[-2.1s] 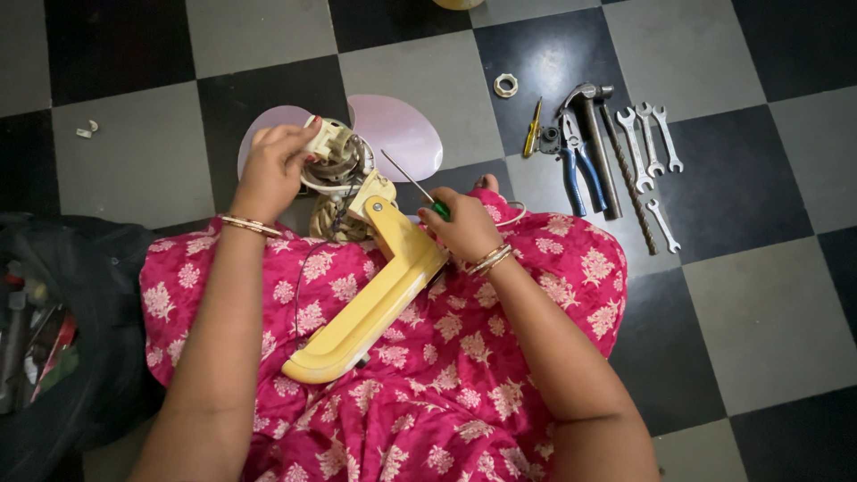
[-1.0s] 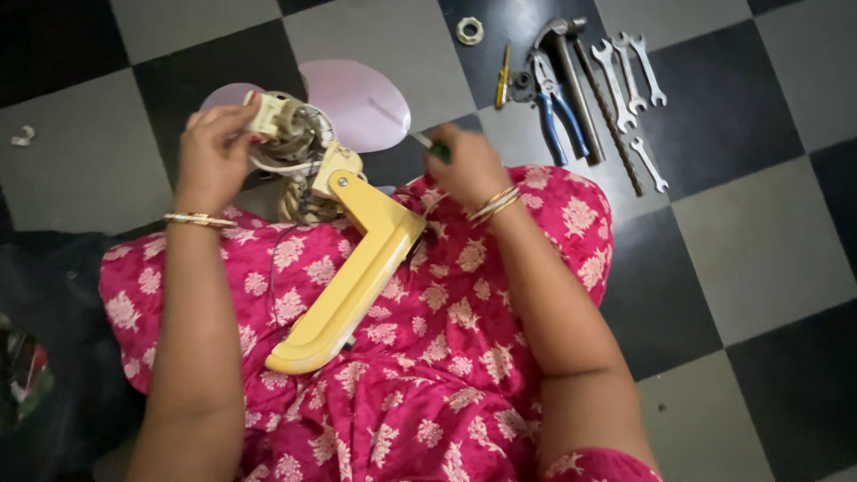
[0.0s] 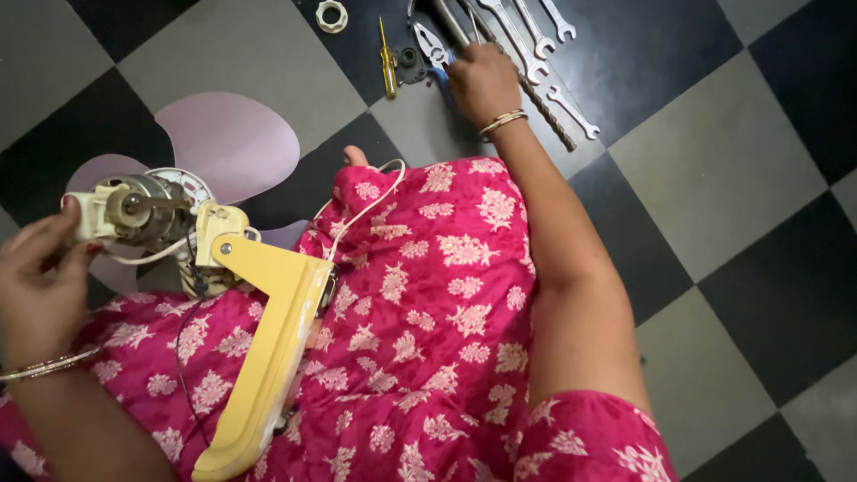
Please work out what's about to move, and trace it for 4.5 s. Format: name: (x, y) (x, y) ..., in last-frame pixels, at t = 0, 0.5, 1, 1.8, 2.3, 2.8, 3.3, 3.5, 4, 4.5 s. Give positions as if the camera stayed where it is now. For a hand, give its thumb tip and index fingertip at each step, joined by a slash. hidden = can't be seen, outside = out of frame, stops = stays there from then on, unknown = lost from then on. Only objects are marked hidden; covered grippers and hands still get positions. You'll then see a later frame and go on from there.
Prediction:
yellow fan with pink blades: (214, 230) (206, 233) (199, 257) (177, 255) (113, 270) (118, 262) (125, 263) (125, 265) (124, 264) (109, 269)
green-handled screwdriver: (405, 134) (437, 132) stops
left hand: (94, 244)/(76, 205) (83, 244)/(70, 210) (97, 240)/(89, 202) (90, 239)/(66, 201) (91, 234)/(60, 196) stops
right hand: (454, 78)/(455, 73) (408, 101)/(409, 91) (143, 230)/(121, 211) (80, 202)/(78, 184) (82, 269)/(60, 261) (116, 270)/(75, 263) (147, 268)/(91, 260) (151, 271)/(98, 260) (146, 266)/(92, 250) (103, 271)/(79, 263)

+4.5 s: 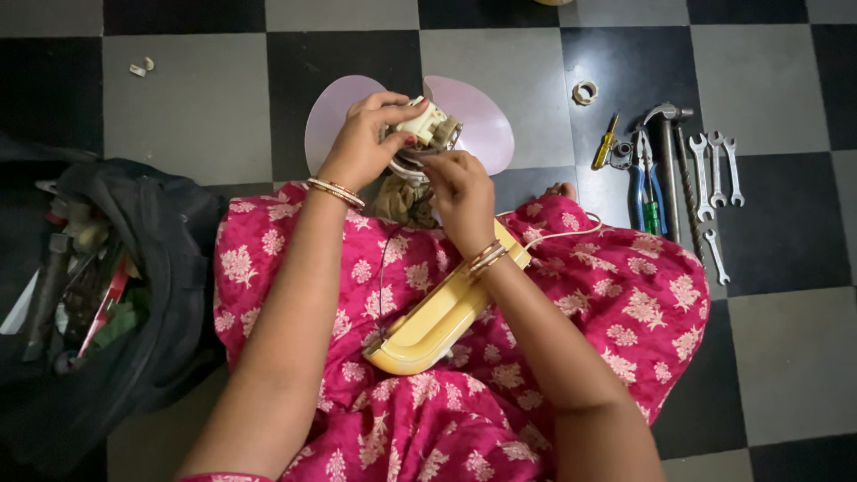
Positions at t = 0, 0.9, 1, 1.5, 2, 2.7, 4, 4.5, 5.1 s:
yellow fan with pink blades: (418, 171) (414, 173) (414, 172) (411, 167) (423, 169) (448, 166) (470, 186) stops
green-handled screwdriver: (649, 198) (649, 198) (649, 198) (649, 198) (649, 198) (649, 198) (649, 198) (660, 189) (673, 177)
left hand: (408, 140)/(423, 104) (407, 141)/(421, 106) (407, 141)/(422, 105) (407, 140)/(422, 106) (407, 142)/(421, 107) (410, 141)/(424, 105) (418, 157)/(430, 117) (413, 158)/(432, 115) (406, 156)/(437, 116)
right hand: (430, 171)/(424, 157) (432, 156)/(427, 153) (433, 156)/(427, 155) (421, 150)/(427, 158) (443, 161)/(444, 156) (416, 191)/(416, 148) (597, 155)/(609, 153) (657, 157)/(661, 156) (679, 119)/(684, 124)

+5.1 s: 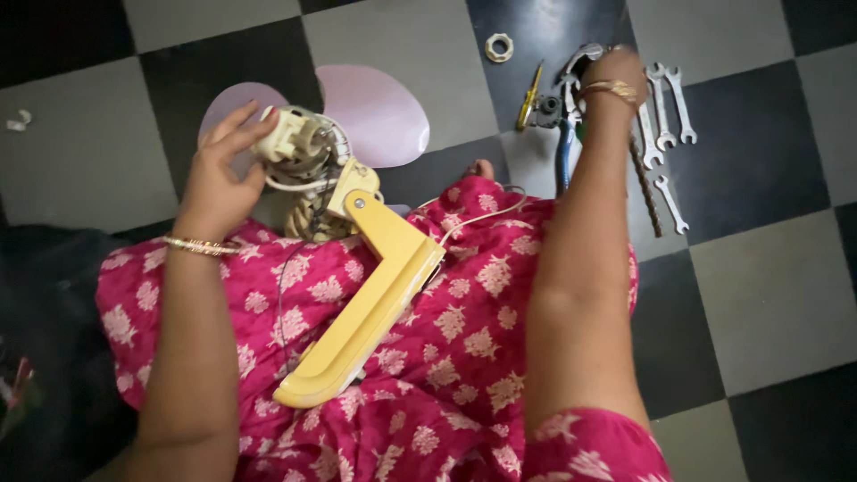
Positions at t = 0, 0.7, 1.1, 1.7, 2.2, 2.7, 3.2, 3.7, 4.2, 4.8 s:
yellow fan with pink blades: (348, 185) (327, 192) (309, 216) (303, 206) (302, 206) (306, 213) (323, 249) (320, 247) (327, 227) (320, 239)
green-handled screwdriver: (581, 127) (281, 193) (130, 166) (155, 159) (156, 165) (154, 161) hidden hidden hidden hidden
left hand: (261, 168)/(276, 118) (248, 165)/(263, 118) (255, 164)/(263, 155) (252, 163)/(264, 153) (248, 164)/(259, 147) (249, 159)/(262, 154) (251, 158)/(242, 122) (256, 165)/(254, 133) (252, 167)/(256, 152) (248, 158)/(253, 141)
right hand: (596, 54)/(605, 58) (315, 190)/(312, 149) (162, 171)/(147, 134) (185, 167)/(173, 132) (182, 170)/(171, 139) (180, 166)/(169, 137) (190, 183)/(145, 156) (184, 177)/(134, 151) (156, 166)/(142, 127) (187, 174)/(185, 147)

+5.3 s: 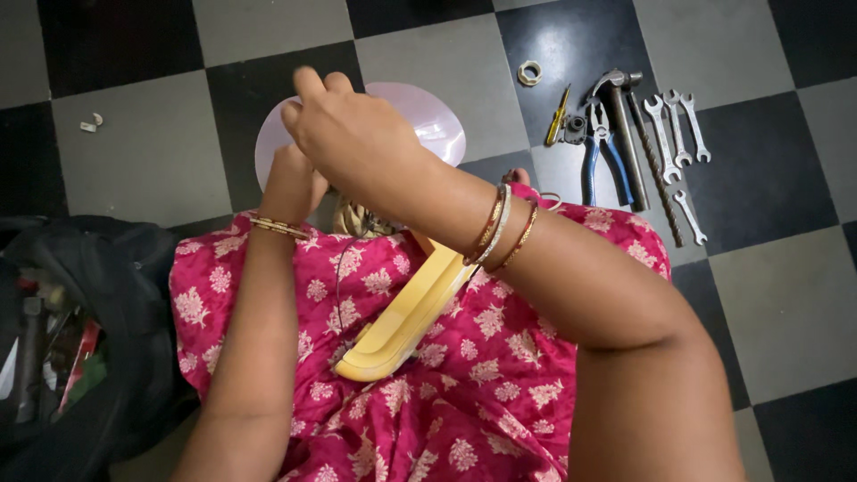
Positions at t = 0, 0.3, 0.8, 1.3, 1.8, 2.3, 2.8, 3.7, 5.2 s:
yellow fan with pink blades: (391, 225) (392, 222) (402, 175) (393, 187) (385, 165) (397, 161) (389, 176) (397, 175) (342, 117)
left hand: (336, 157)/(336, 136) (329, 157)/(334, 149) (339, 161)/(330, 132) (337, 159)/(333, 143) (334, 141)/(326, 111) (342, 148)/(327, 116) (344, 151)/(328, 118) (352, 179)/(308, 107) (353, 175)/(313, 139)
right hand: (334, 152)/(305, 117) (327, 125)/(325, 116) (315, 151)/(323, 146) (322, 147)/(326, 142) (312, 149)/(314, 143) (308, 120)/(313, 116) (318, 150)/(323, 146) (425, 167)/(427, 141) (380, 64)/(391, 24)

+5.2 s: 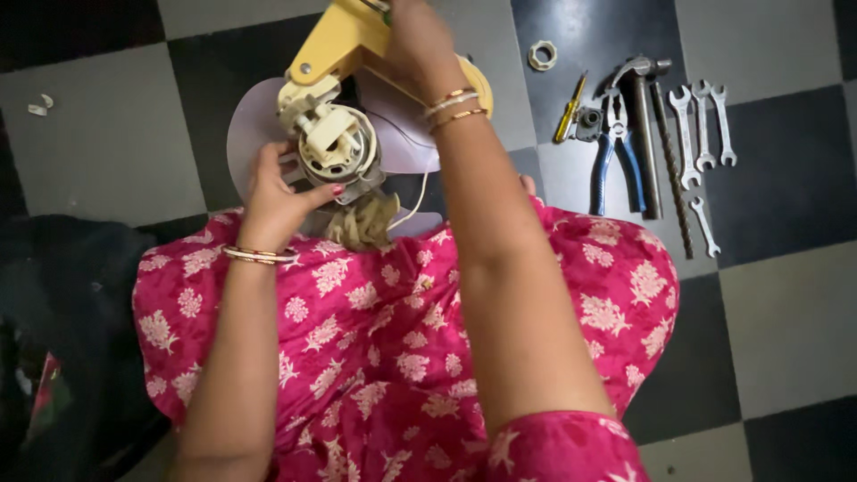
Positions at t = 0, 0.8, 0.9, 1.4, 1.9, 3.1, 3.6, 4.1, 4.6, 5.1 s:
yellow fan with pink blades: (328, 118) (333, 121) (336, 125) (342, 131) (347, 126) (348, 127) (351, 123) (351, 123) (350, 127) (339, 136)
green-handled screwdriver: hidden (583, 134) (559, 146) (542, 173) stops
left hand: (339, 189)/(294, 145) (291, 128)/(252, 78) (288, 125)/(268, 85) (302, 139)/(296, 120) (306, 141)/(301, 121) (310, 136)/(305, 120) (315, 132)/(306, 117) (316, 134)/(307, 120) (314, 135)/(307, 121) (309, 142)/(306, 127)
right hand: (373, 52)/(386, 5) (594, 147)/(587, 125) (569, 166)/(567, 142) (607, 107)/(600, 97) (587, 109)/(593, 101) (589, 95)/(595, 79) (586, 84)/(587, 70) (599, 110)/(595, 100) (591, 114)/(596, 104) (395, 132)/(400, 123)

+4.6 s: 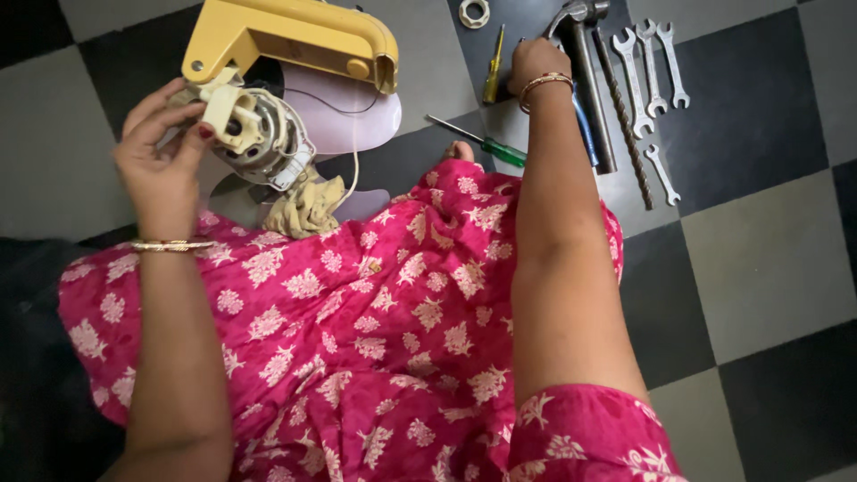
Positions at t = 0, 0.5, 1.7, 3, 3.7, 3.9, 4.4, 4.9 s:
yellow fan with pink blades: (252, 111) (240, 121) (226, 122) (239, 119) stops
green-handled screwdriver: (482, 142) (482, 142) (482, 142) (482, 142) (482, 142) (482, 142) (482, 142) (419, 137)
small yellow screwdriver: (494, 64) (494, 64) (494, 64) (494, 64) (494, 64) (487, 50) (454, 79) (441, 85)
left hand: (212, 123)/(202, 109) (208, 131)/(202, 116) (213, 133)/(195, 107) (230, 142)/(208, 115) (211, 131)/(204, 108) stops
right hand: (522, 78)/(527, 68) (292, 110)/(295, 100) (252, 138)/(251, 125) (427, 59)/(424, 42) (467, 98)/(491, 81) (484, 79)/(495, 66) (484, 83)/(499, 71) (460, 93)/(480, 86)

